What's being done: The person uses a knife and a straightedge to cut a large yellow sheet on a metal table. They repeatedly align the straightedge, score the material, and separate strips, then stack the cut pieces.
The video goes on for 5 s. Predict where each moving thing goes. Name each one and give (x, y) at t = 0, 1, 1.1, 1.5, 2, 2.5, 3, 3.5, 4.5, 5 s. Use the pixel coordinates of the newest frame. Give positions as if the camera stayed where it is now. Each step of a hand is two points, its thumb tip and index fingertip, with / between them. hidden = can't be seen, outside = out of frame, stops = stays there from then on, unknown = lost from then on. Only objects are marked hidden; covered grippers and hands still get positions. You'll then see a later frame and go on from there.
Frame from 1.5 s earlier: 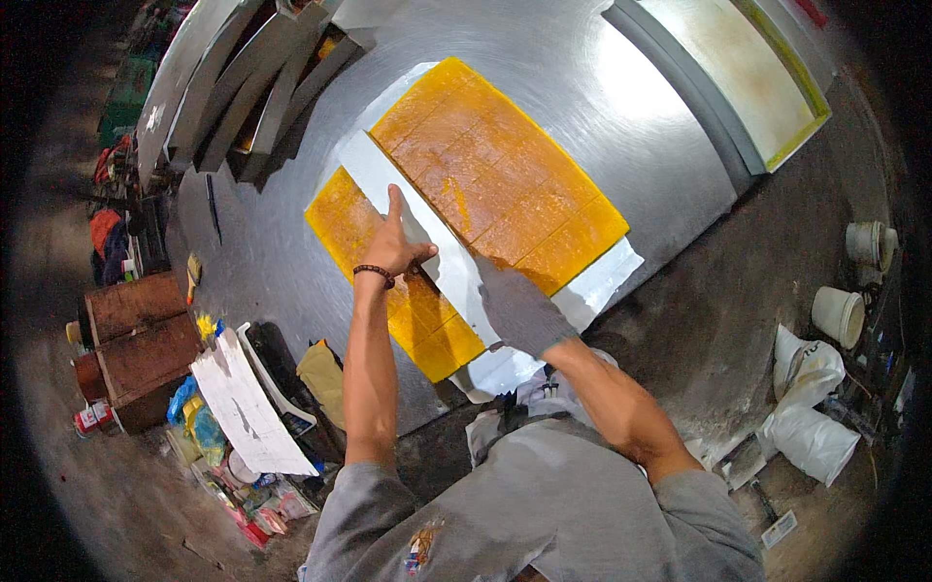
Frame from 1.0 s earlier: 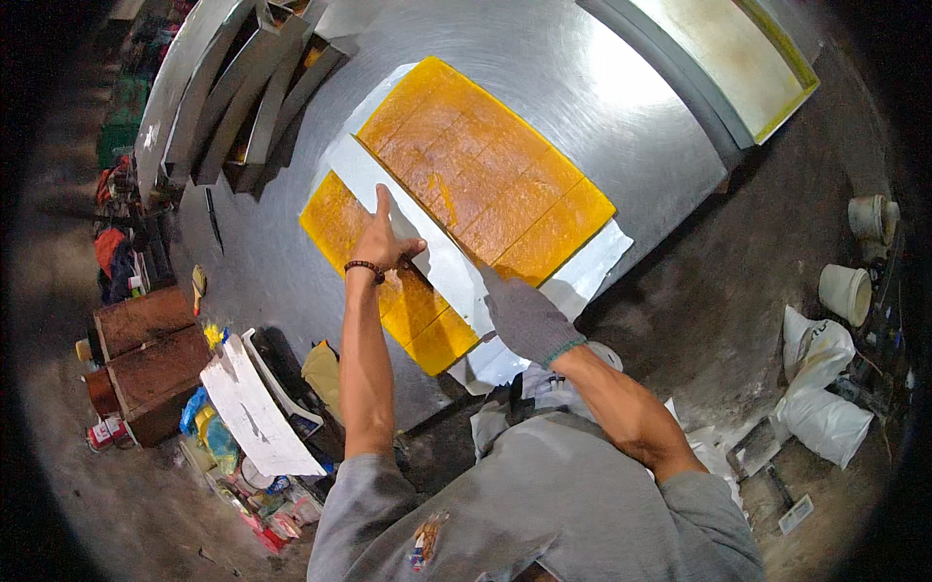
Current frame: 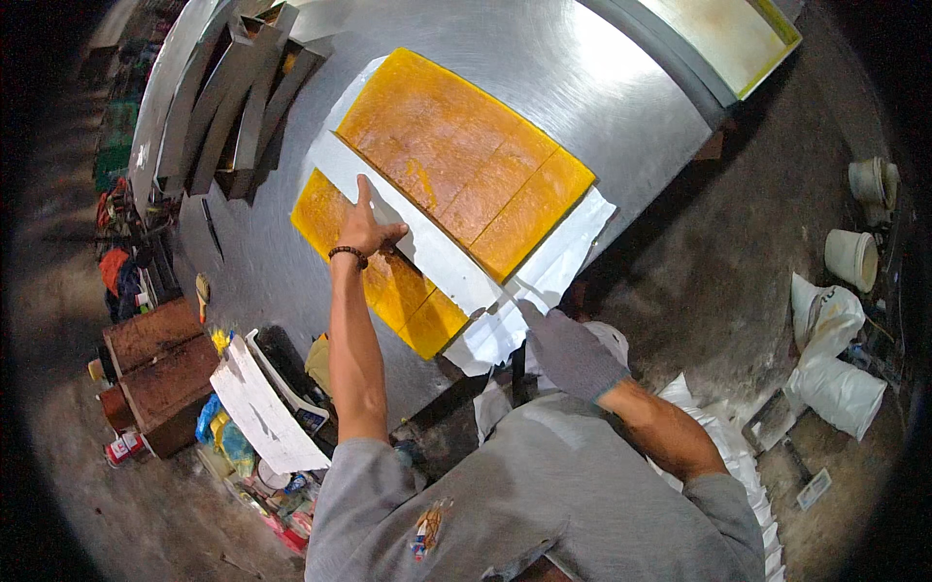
long flat metal straightedge: (403, 226) (402, 224) (403, 227) (393, 226) (413, 221) (415, 201) (439, 174) (440, 172) (445, 166) (448, 172)
long black-handled knife: (504, 290) (515, 297) (525, 310) (603, 306) (484, 225) (520, 202) (548, 177) (548, 176) (546, 175) (545, 155)
left hand: (402, 230)/(357, 176) (396, 229)/(352, 178) (392, 229)/(349, 179) (401, 203)/(346, 176) (415, 192)/(355, 176) (420, 182)/(359, 163) (458, 155)/(398, 138) (456, 155)/(399, 138) (464, 157)/(405, 129) (464, 175)/(407, 134)
right hand: (532, 337)/(525, 303) (542, 340)/(535, 310) (562, 360)/(557, 329) (628, 382)/(632, 354) (493, 302)/(518, 292) (508, 289)/(524, 280) (544, 258)/(556, 254) (543, 255)/(556, 250) (544, 252)/(556, 249) (562, 233)/(577, 224)

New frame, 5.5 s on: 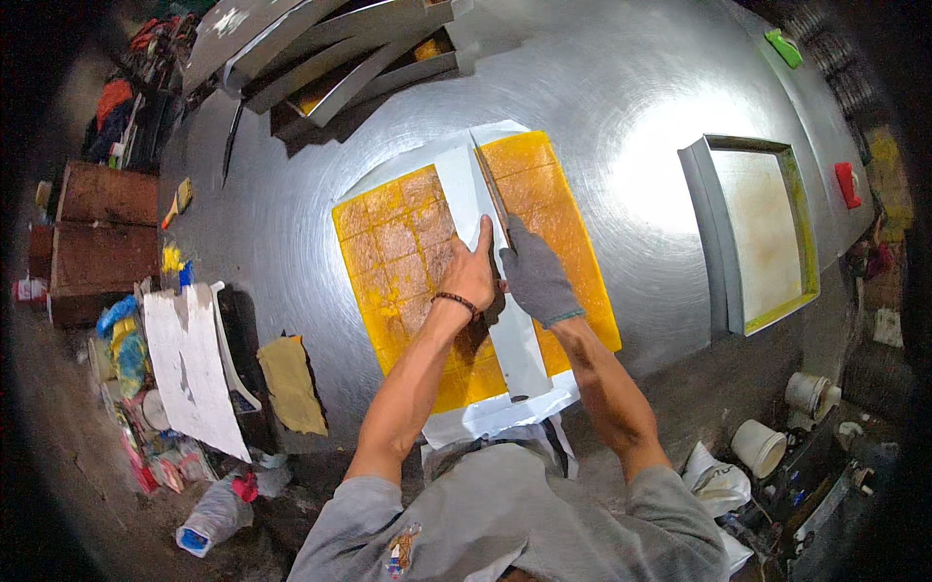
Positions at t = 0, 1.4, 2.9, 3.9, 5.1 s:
long flat metal straightedge: (491, 266) (482, 270) (475, 270) stops
long black-handled knife: (495, 196) (492, 205) (519, 288) (539, 371) (552, 411)
left hand: (493, 286)/(484, 215) (470, 278)/(479, 217) (476, 284)/(465, 207) (466, 274)/(461, 202) (473, 275)/(459, 201)
right hand: (507, 252)/(514, 219) (498, 254)/(506, 228) (525, 339)/(529, 308) (544, 419)/(549, 381) (556, 463)/(562, 426)

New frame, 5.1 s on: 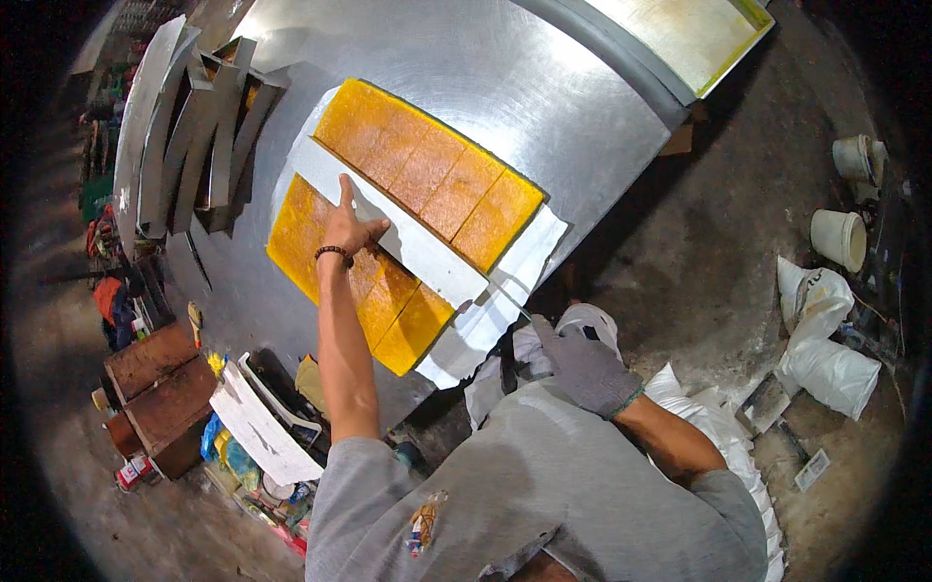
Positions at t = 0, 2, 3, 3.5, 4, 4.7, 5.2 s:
long flat metal straightedge: (389, 218) (417, 166) (416, 166) (424, 165) (422, 161) (421, 170) (414, 183)
long black-handled knife: (514, 303) (516, 173) (518, 164) (512, 162) (509, 161) (556, 118) (382, 126)
left hand: (388, 225)/(342, 179) (432, 146)/(371, 136) (431, 147)/(371, 138) (435, 142)/(376, 135) (438, 145)/(375, 131) (434, 174)/(373, 136) (428, 191)/(366, 150)
right hand: (551, 356)/(537, 313) (523, 250)/(535, 241) (528, 243)/(535, 232) (526, 244)/(532, 236) (525, 241)/(535, 232) (576, 198)/(581, 187) (426, 166)/(418, 132)

